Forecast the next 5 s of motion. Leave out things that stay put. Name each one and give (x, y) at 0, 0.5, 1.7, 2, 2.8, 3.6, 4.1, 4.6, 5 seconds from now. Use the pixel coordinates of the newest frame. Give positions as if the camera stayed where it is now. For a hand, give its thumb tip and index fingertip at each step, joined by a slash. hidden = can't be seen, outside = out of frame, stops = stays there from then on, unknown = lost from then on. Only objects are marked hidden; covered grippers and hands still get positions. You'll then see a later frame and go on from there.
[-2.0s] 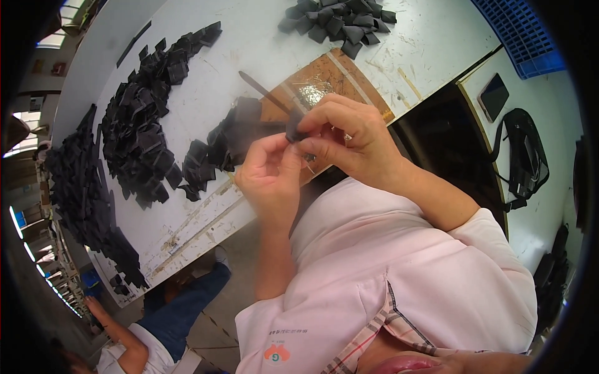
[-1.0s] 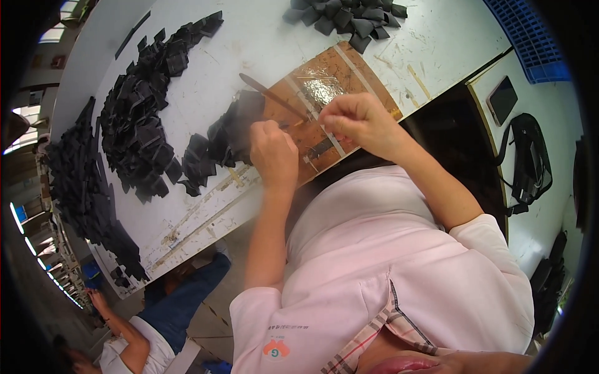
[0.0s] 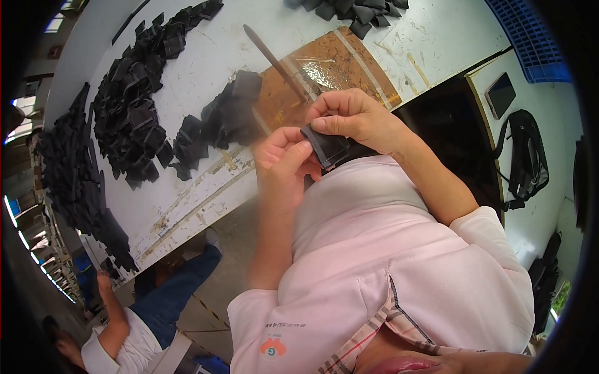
small black fabric piece: (328, 147) (292, 113) (270, 63) (243, 64) (234, 61) hidden hidden hidden hidden
small black fabric piece: hidden hidden hidden hidden hidden (259, 84) (291, 121) (314, 138) (311, 145)
left hand: (303, 140)/(309, 135) (283, 116)/(278, 111) (247, 52)/(220, 24) (206, 54)/(213, 49) (236, 61)/(243, 64) (254, 86)/(252, 79) (246, 118)/(260, 94) (294, 126)/(297, 114) (290, 134)/(296, 126)
right hand: (314, 120)/(311, 120) (306, 105)/(304, 102) (281, 42)/(286, 26) (261, 83)/(263, 47) (264, 67)/(284, 59) (308, 97)/(305, 111) (307, 106)/(305, 111) (316, 123)/(310, 116) (307, 127)/(307, 123)

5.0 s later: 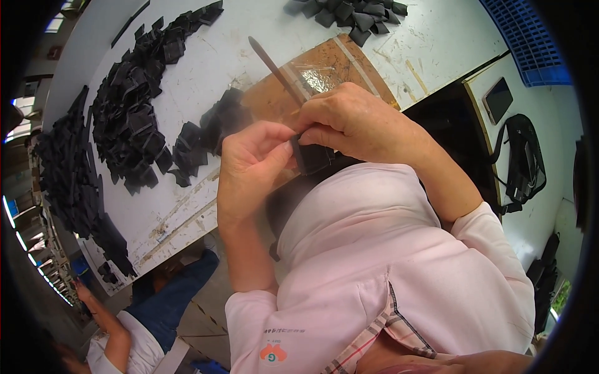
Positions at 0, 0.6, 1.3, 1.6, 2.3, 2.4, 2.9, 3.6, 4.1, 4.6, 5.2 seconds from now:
small black fabric piece: (312, 153) (300, 111) (294, 111) (294, 123) (256, 83) (261, 84) (272, 88) (250, 93) (253, 79) (263, 61) (285, 37)
left hand: (291, 142)/(297, 135) (298, 119)/(299, 118) (281, 111)/(275, 103) (282, 123)/(276, 113) (222, 80)/(226, 56) (226, 80)/(231, 60) (259, 68)/(245, 42) (221, 95)/(215, 81) (245, 68)/(236, 57) (237, 131)/(227, 120) (223, 135)/(220, 131)
right hand: (308, 136)/(308, 131) (311, 129)/(312, 116) (312, 105)/(312, 99) (311, 109)/(307, 116) (257, 51)/(282, 76) (259, 52)/(281, 76) (284, 71)/(290, 48) (280, 64)/(281, 56) (273, 71)/(275, 58) (297, 67)/(300, 58) (322, 17)/(324, 15)

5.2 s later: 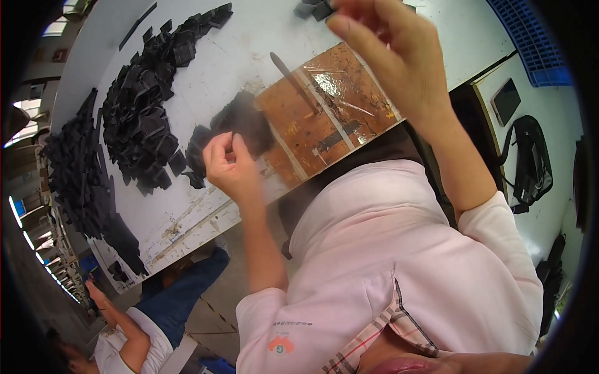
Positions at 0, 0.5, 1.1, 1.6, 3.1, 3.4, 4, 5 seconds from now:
small black fabric piece: (297, 40) (315, 22) stops
small black fabric piece: hidden (314, 141) (316, 135) (302, 121) (287, 78) (287, 82) (255, 78) (262, 81)
left hand: (237, 137)/(234, 134) (291, 134)/(292, 121) (307, 139)/(305, 135) (310, 132)/(304, 139) (272, 75)/(257, 49) (272, 80)/(265, 60) (213, 88)/(222, 70) (273, 89)/(271, 82)
right hand: (339, 24)/(341, 21) (313, 131)/(315, 134) (316, 128)/(318, 134) (318, 135)/(318, 128) (277, 53)/(299, 70) (282, 64)/(293, 89) (294, 88)/(290, 57) (301, 83)/(304, 75)

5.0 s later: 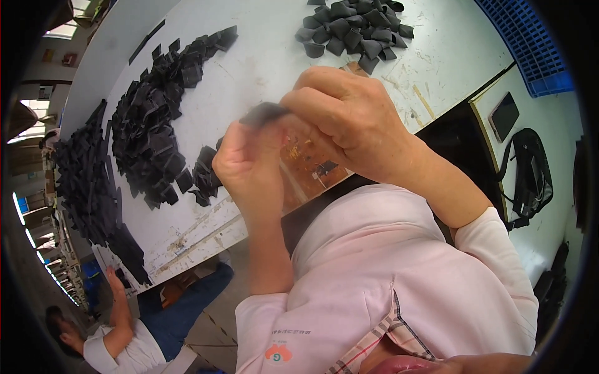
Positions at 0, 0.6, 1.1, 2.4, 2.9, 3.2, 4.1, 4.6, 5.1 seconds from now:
small black fabric piece: (263, 115) (315, 83) (319, 144) (334, 183) (327, 169) (334, 168) hidden hidden hidden
small black fabric piece: hidden hidden hidden hidden hidden hidden (318, 159) (325, 169) (315, 177)
left hand: (273, 123)/(272, 115) (291, 144)/(269, 122) (312, 158)/(307, 154) (325, 179)/(317, 173) (320, 176)/(311, 168) (323, 169)/(320, 167) (300, 166)/(304, 157) (300, 178)/(313, 172) (302, 177)/(309, 172)
right hand: (297, 118)/(300, 110) (337, 84)/(332, 116) (337, 144)/(326, 150) (331, 166)/(326, 171) (332, 149)/(323, 160) (335, 144)/(328, 155) (318, 150)/(314, 150) (330, 172)/(329, 165) (324, 188)/(318, 171)

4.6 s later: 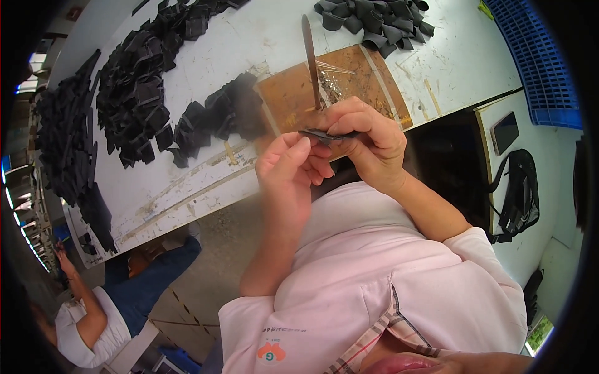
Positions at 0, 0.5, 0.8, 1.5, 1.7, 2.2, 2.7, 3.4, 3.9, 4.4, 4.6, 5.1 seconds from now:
small black fabric piece: (328, 137) (314, 145) (301, 129) (307, 119) (306, 116) (319, 95) (292, 50) (315, 48) (269, 41) (278, 51) (271, 48) (299, 43)
left hand: (299, 141)/(313, 139) (298, 144)/(306, 140) (301, 141)/(296, 136) (299, 119)/(296, 118) (293, 115)/(285, 110) (304, 93)/(300, 86) (250, 55)/(269, 44) (300, 52)/(291, 25) (233, 36)/(237, 35) (230, 57)/(239, 53) (229, 61)/(239, 59) (285, 48)/(273, 26)
right hand: (332, 141)/(335, 131) (323, 157)/(321, 136) (310, 142)/(312, 131) (314, 123)/(315, 118) (319, 112)/(319, 107) (334, 69)/(339, 94) (298, 14)/(302, 55) (314, 58)/(320, 38) (305, 50)/(297, 38) (318, 67)/(310, 39) (307, 52)/(310, 39) (311, 60)/(324, 50)

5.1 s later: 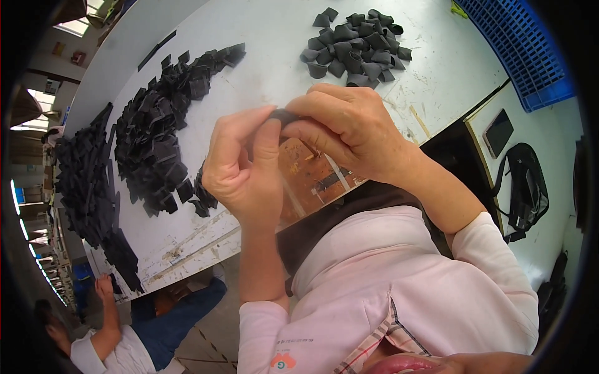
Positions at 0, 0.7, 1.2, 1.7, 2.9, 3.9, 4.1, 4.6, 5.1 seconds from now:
small black fabric piece: (282, 118) (275, 125) (303, 140) (313, 168) hidden hidden hidden hidden hidden
small black fabric piece: hidden hidden hidden hidden (292, 177) (297, 164) (296, 166) (293, 163) (308, 169)
left hand: (271, 124)/(260, 107) (282, 137)/(271, 121) (304, 156)/(295, 150) (313, 173)/(311, 177) (273, 180)/(277, 173) (280, 179)/(282, 177) (281, 181)/(283, 179) (294, 179)/(291, 178) (303, 172)/(301, 163)
right hand: (293, 130)/(302, 119) (307, 118)/(299, 107) (327, 137)/(320, 159) (327, 175)/(331, 167) (297, 181)/(297, 170) (312, 186)/(315, 184) (312, 188)/(315, 186) (301, 181)/(297, 173) (320, 159)/(317, 165)

